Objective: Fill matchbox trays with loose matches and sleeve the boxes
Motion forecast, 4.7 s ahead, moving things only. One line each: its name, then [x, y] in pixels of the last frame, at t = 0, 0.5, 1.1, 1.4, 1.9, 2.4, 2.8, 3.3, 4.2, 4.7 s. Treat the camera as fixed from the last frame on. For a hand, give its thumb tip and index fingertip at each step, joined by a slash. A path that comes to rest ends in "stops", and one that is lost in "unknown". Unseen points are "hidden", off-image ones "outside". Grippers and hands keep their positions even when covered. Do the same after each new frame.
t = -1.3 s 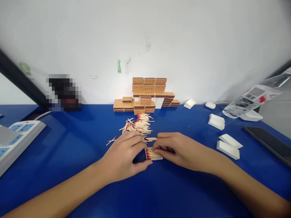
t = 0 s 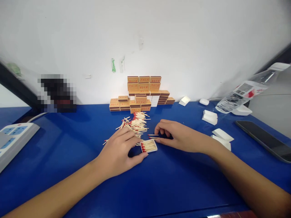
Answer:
white matchbox tray with matches: [149, 146] [149, 147] [149, 148] [149, 148] [149, 149] [150, 149] [150, 149] [152, 156] [148, 146] [149, 147]
few red-tipped matches: [154, 136] [154, 137] [148, 144] [147, 145] [148, 144] [149, 144] [149, 145] hidden hidden hidden
few red-tipped matches: hidden hidden hidden hidden hidden hidden hidden [141, 129] [148, 142] [148, 144]
left hand: [146, 153]/[144, 145] [146, 153]/[143, 145] [146, 153]/[142, 147] [146, 154]/[143, 147] [147, 154]/[142, 146] [147, 155]/[142, 147] [147, 155]/[143, 147] [149, 164]/[143, 153] [145, 151]/[142, 143] [145, 153]/[144, 144]
right hand: [156, 139]/[158, 138] [157, 136]/[162, 141] [153, 143]/[153, 146] [151, 148]/[155, 151] [153, 146]/[158, 150] [156, 145]/[159, 147] [154, 145]/[158, 148] [144, 131]/[144, 130] [154, 141]/[154, 144] [154, 144]/[156, 146]

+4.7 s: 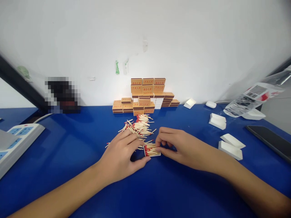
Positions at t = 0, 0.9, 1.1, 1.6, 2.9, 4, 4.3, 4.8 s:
few red-tipped matches: [152, 147] [161, 138] [157, 136] [150, 149] [152, 151] [157, 139] [152, 146] hidden
right hand: [158, 148]/[160, 150] [161, 147]/[168, 151] [163, 136]/[167, 140] [158, 152]/[159, 157] [157, 149]/[161, 152] [161, 139]/[163, 143] [159, 148]/[160, 150] [177, 121]/[177, 124]

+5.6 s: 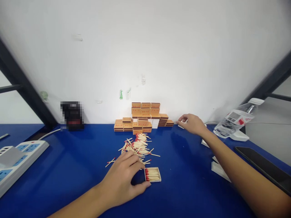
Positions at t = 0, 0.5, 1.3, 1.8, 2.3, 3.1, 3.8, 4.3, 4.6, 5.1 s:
white matchbox tray with matches: [153, 174] [152, 174] [152, 174] [157, 154] [155, 153] [157, 152] [151, 147] hidden hidden hidden
orange matchbox sleeve: [170, 122] [170, 122] [143, 153] [141, 151] [142, 153] [143, 151] [143, 147] [129, 131] [116, 121] [120, 119]
left hand: [148, 181]/[145, 172] [148, 182]/[145, 171] [142, 161]/[141, 145] [140, 159]/[139, 143] [140, 160]/[144, 144] [140, 158]/[142, 141] [139, 152]/[138, 140] [127, 136]/[125, 129] [116, 122]/[113, 118] [120, 121]/[118, 119]
right hand: [177, 121]/[179, 121] [173, 120]/[175, 122] [152, 172]/[154, 162] [161, 159]/[160, 152] [162, 158]/[159, 150] [160, 159]/[163, 150] [153, 160]/[152, 134] [159, 148]/[158, 129] [163, 145]/[159, 139] [168, 141]/[164, 141]

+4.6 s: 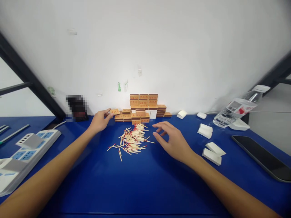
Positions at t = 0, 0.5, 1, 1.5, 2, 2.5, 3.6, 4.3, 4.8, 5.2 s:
white matchbox tray: [182, 114] [182, 114] [182, 114] [181, 115] [180, 116] [183, 112] [189, 115] [192, 113] [144, 157] [144, 157]
left hand: [114, 113]/[113, 109] [119, 113]/[118, 111] [118, 113]/[114, 109] [119, 123]/[118, 122] [123, 128]/[122, 127] [127, 132]/[127, 130] [126, 131]/[126, 129] [126, 132]/[126, 130] [145, 167]/[140, 152] [141, 160]/[141, 147]
right hand: [155, 133]/[152, 127] [160, 129]/[156, 129] [174, 118]/[172, 120] [169, 107]/[171, 109] [179, 114]/[181, 115] [180, 115]/[181, 117] [187, 112]/[191, 116] [193, 113]/[194, 115] [151, 163]/[151, 166] [144, 127]/[143, 127]

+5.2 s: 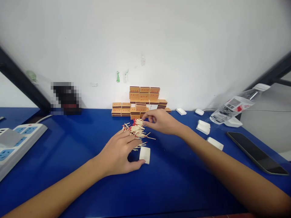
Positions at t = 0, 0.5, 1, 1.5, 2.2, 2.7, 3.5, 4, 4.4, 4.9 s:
bunch of red-tipped matches: [139, 122] [139, 122] [140, 122] [155, 131] [146, 151] [146, 152] [146, 151] [149, 158] [146, 156] [144, 151]
left hand: [143, 159]/[143, 145] [145, 163]/[142, 155] [134, 153]/[152, 149] [144, 158]/[145, 154] [144, 157]/[148, 139] [143, 157]/[148, 139] [143, 157]/[149, 139] [147, 165]/[152, 149] [146, 163]/[151, 145] [143, 156]/[147, 137]
right hand: [146, 122]/[144, 122] [142, 125]/[143, 125] [141, 124]/[148, 127] [154, 134]/[157, 137] [149, 154]/[149, 154] [150, 152]/[151, 154] [152, 150]/[152, 154] [143, 125]/[141, 125] [140, 125]/[142, 127] [145, 125]/[151, 127]

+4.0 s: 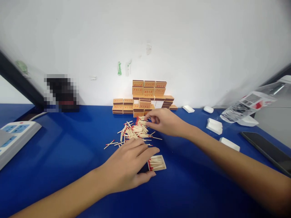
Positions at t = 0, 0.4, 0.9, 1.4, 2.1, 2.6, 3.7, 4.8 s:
white matchbox tray: [157, 163] [154, 160] [150, 153] [151, 151] [151, 150] [151, 149] [151, 150] [153, 154]
bunch of red-tipped matches: [156, 163] [153, 160] [150, 154] hidden hidden hidden hidden hidden
bunch of red-tipped matches: [142, 122] [141, 122] [146, 124] [151, 148] [150, 148] [150, 148] [151, 148] [152, 152]
left hand: [154, 171]/[160, 151] [152, 168]/[158, 147] [149, 160]/[153, 138] [148, 156]/[151, 130] [147, 156]/[151, 130] [147, 156]/[151, 131] [148, 155]/[153, 133] [149, 160]/[154, 138]
right hand: [147, 124]/[145, 123] [144, 124]/[146, 125] [150, 124]/[157, 125] [155, 153]/[157, 155] [156, 147]/[155, 151] [157, 148]/[157, 150] [159, 147]/[158, 149] [155, 152]/[157, 154]

